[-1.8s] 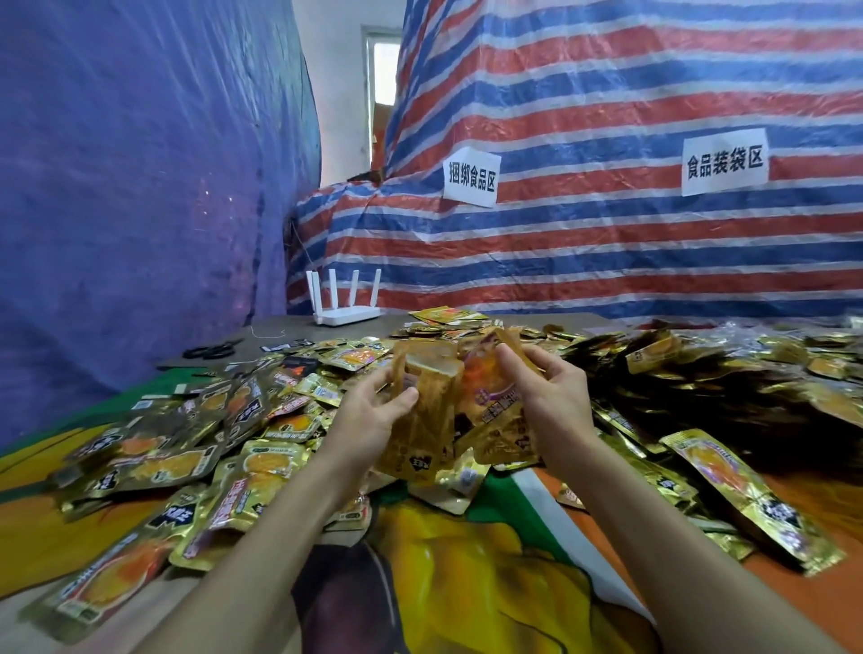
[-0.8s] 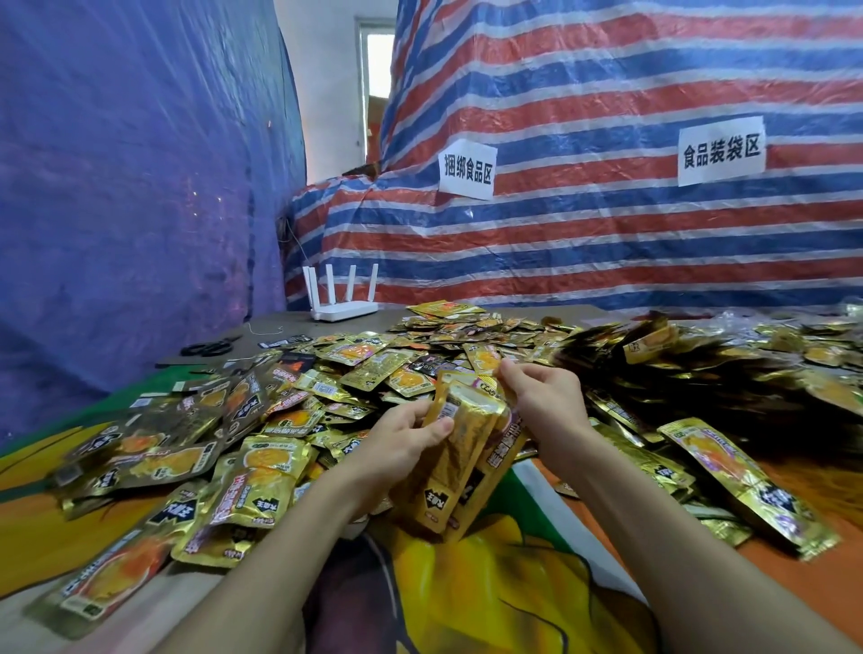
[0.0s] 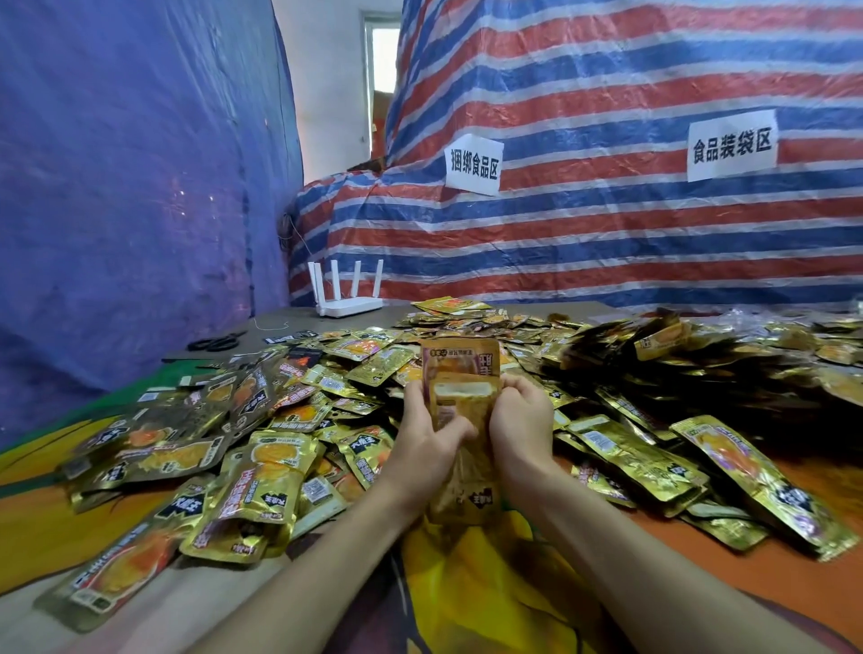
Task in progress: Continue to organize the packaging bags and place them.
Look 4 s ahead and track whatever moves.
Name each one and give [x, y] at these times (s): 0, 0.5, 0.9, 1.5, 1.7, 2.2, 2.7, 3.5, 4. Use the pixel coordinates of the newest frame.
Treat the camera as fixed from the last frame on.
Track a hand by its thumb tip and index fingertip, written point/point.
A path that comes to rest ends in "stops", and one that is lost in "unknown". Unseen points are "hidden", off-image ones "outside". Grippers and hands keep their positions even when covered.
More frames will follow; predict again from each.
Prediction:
stack of gold snack packets: [462, 429] [460, 435] [461, 439] [446, 437] [445, 445] [430, 425] [379, 396] [407, 405] [536, 365]
left hand: [469, 417]/[455, 386] [493, 444]/[454, 382] [487, 441]/[476, 405] [464, 423]/[463, 409] [463, 434]/[471, 431] [438, 405]/[453, 407] [397, 377]/[415, 384] [427, 383]/[451, 391] [445, 378]/[446, 390]
right hand: [498, 406]/[470, 396] [501, 387]/[477, 376] [503, 387]/[480, 371] [465, 409]/[461, 398] [465, 417]/[465, 405] [511, 368]/[493, 349] [448, 407]/[452, 358] [410, 417]/[427, 394] [527, 371]/[530, 358]

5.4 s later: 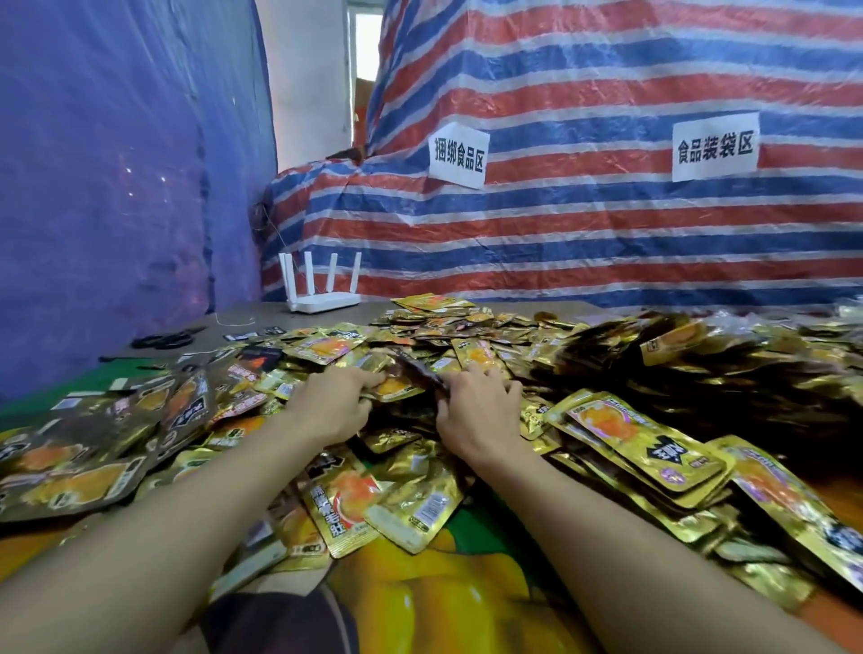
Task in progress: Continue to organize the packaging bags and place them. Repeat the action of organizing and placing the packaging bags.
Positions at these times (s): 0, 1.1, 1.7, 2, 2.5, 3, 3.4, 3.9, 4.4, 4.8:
stack of snack packets with black front packet: [411, 373] [404, 372] [420, 437] [429, 441] [446, 451] [462, 482] [471, 471] [496, 503] [483, 500] [491, 503]
left hand: [363, 396]/[388, 368] [346, 370]/[355, 357] [406, 410]/[380, 353] [434, 391]/[369, 336] [445, 435]/[438, 402] [491, 486]/[480, 430] [502, 496]/[484, 431] [547, 548]/[534, 465] [522, 524]/[519, 452] [539, 536]/[525, 459]
right hand: [443, 389]/[439, 377] [505, 383]/[522, 365] [421, 443]/[420, 400] [418, 457]/[421, 405] [444, 454]/[430, 396] [475, 374]/[451, 413] [535, 383]/[527, 409] outside outside outside

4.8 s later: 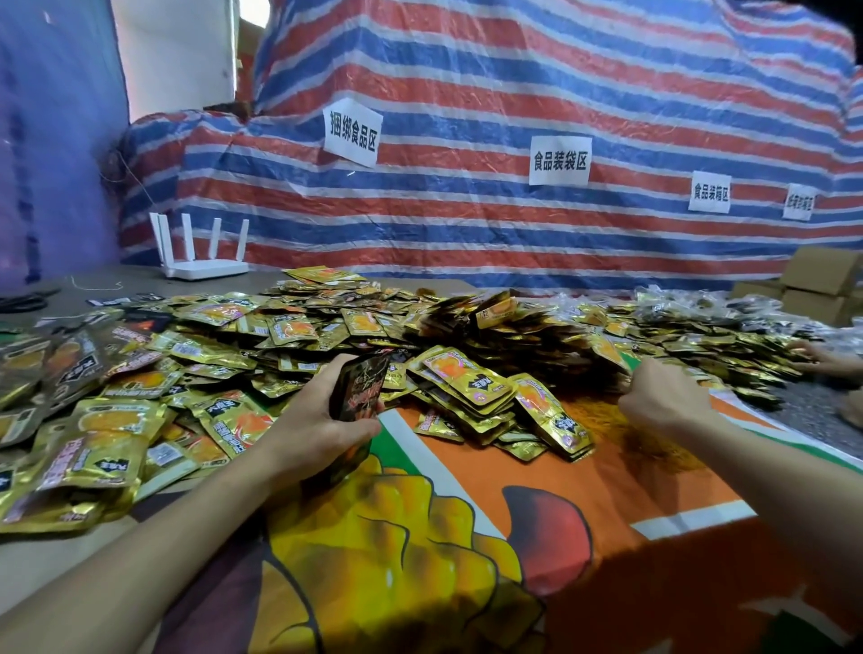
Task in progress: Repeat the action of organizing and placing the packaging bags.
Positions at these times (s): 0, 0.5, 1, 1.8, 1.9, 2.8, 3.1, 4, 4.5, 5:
stack of snack packets with black front packet: [355, 410] [348, 410] [308, 391] [299, 401] [299, 403] [297, 398] [298, 394] [245, 347] stops
thin yellow rubber band: hidden hidden hidden [333, 381] [335, 376] hidden hidden [302, 352] [304, 352] [294, 357]
left hand: [383, 426]/[378, 383] [380, 423]/[374, 389] [333, 394]/[336, 372] [324, 407]/[327, 388] [325, 408]/[333, 393] [318, 394]/[338, 373] [324, 398]/[341, 389] [277, 327]/[268, 317] [269, 321]/[259, 310] [271, 327]/[260, 312]
right hand: [639, 399]/[639, 402] [604, 376]/[606, 379] [348, 369]/[363, 346] [333, 393]/[337, 362] [332, 392]/[338, 366] [369, 343]/[358, 325] [330, 368]/[325, 325] [280, 378]/[284, 336] [291, 392]/[293, 329] [276, 404]/[281, 334]

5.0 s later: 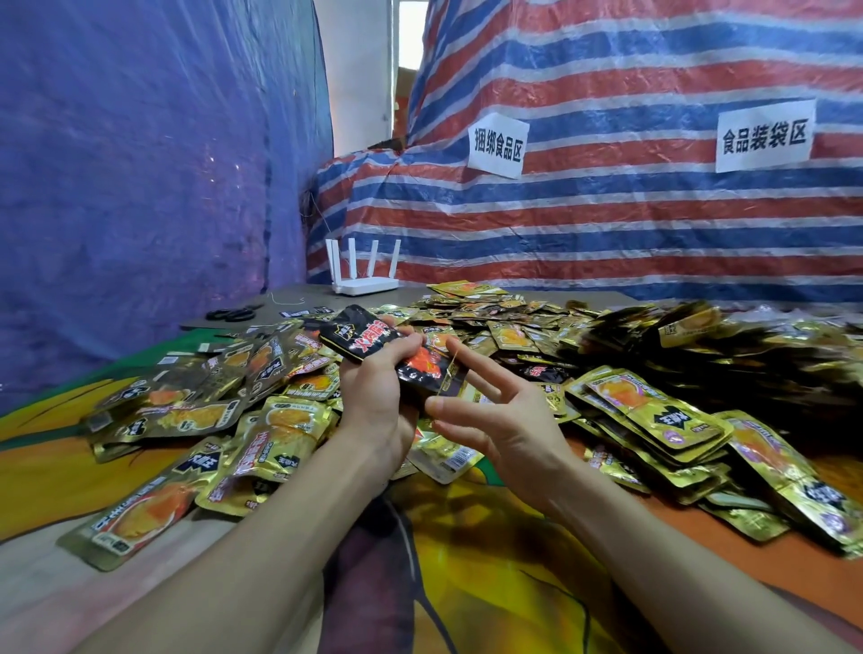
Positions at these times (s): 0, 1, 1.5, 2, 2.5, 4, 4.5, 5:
stack of snack packets with black front packet: [396, 355] [403, 362] [393, 399] [421, 426] [440, 438] [456, 399] [433, 385] [524, 370]
thin yellow rubber band: [449, 371] [462, 365] [471, 394] hidden hidden hidden hidden hidden
left hand: [424, 338]/[414, 322] [415, 337]/[424, 335] [427, 392]/[451, 375] [455, 435]/[486, 417] [461, 450]/[493, 441] [470, 375]/[491, 373] [452, 359]/[467, 357] [462, 349]/[475, 373]
right hand: [431, 422]/[435, 345] [419, 396]/[455, 348] [452, 424]/[453, 376] [469, 418]/[476, 393] [481, 389]/[483, 370] [473, 382]/[464, 375] [454, 384]/[442, 391] [516, 357]/[536, 350]

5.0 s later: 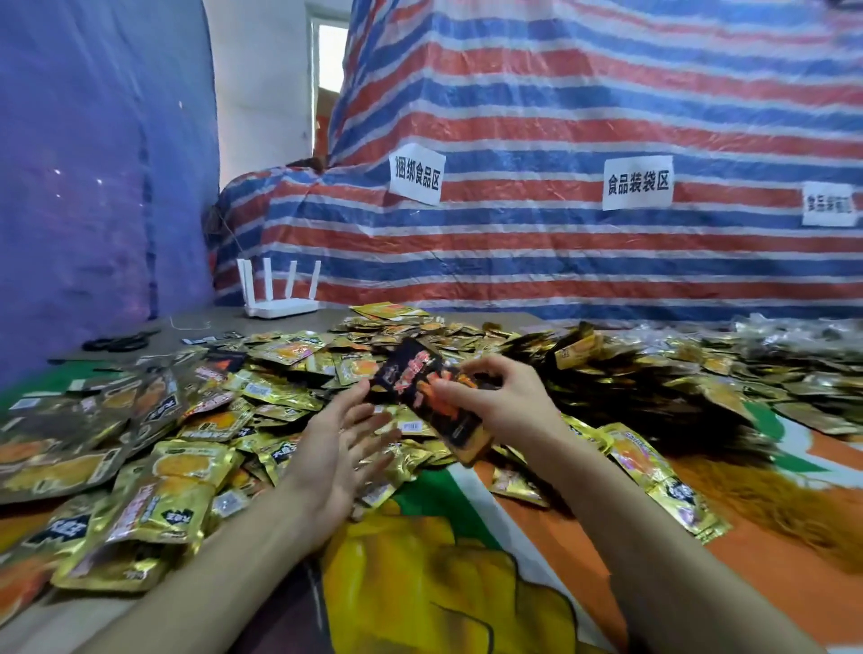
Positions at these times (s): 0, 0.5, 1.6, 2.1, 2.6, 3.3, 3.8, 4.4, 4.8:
stack of snack packets with black front packet: [434, 398] [526, 391] [515, 399] stops
stack of gold and orange snack packets: hidden hidden [386, 418] [370, 410] [385, 400] [363, 412] [373, 415] [384, 426] [384, 424]
loose handful of gold snack packets: [169, 494] [169, 494] [187, 530] [198, 471] [239, 483] [306, 436] [269, 501] [284, 474] [296, 454]
left hand: [373, 381]/[389, 402] [378, 402]/[394, 414] [268, 479]/[228, 474] [252, 476]/[246, 422] [263, 392]/[254, 398] [328, 377]/[314, 363] [275, 440]/[235, 399] [349, 483]/[327, 445] [307, 396]/[288, 380]
right hand: [426, 386]/[445, 378] [516, 395]/[519, 373] [405, 444]/[388, 412] [391, 421]/[389, 418] [394, 413]/[396, 415] [364, 386]/[352, 370] [369, 394]/[364, 386] [387, 417]/[376, 414] [396, 411]/[383, 399]

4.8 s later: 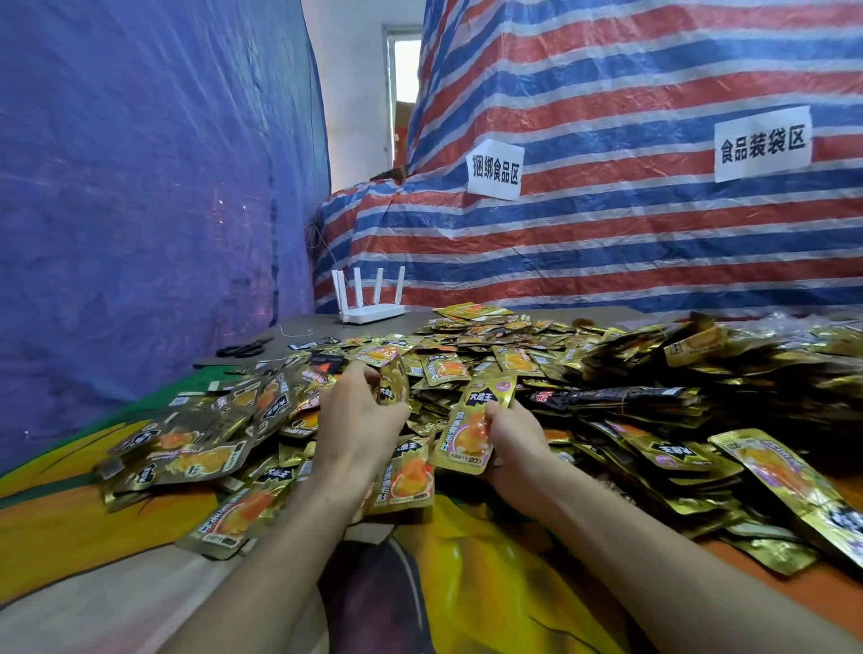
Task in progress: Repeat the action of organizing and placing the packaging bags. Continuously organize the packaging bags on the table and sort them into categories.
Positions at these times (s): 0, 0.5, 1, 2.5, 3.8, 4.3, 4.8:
stack of gold and orange snack packets: [473, 425] [463, 419] [461, 389] [513, 410] [495, 457] [470, 446] [458, 450]
loose handful of gold snack packets: [391, 452] [376, 499] [316, 498] stops
left hand: [399, 396]/[381, 381] [437, 415]/[408, 423] [460, 415]/[447, 402] [535, 440]/[512, 366] [539, 474]/[526, 436] [508, 441]/[505, 418] [480, 434]/[490, 410]
right hand: [485, 413]/[472, 400] [473, 403]/[466, 398] [459, 376]/[452, 361] [549, 407]/[553, 413] outside [506, 413]/[508, 391] [499, 434]/[498, 417]

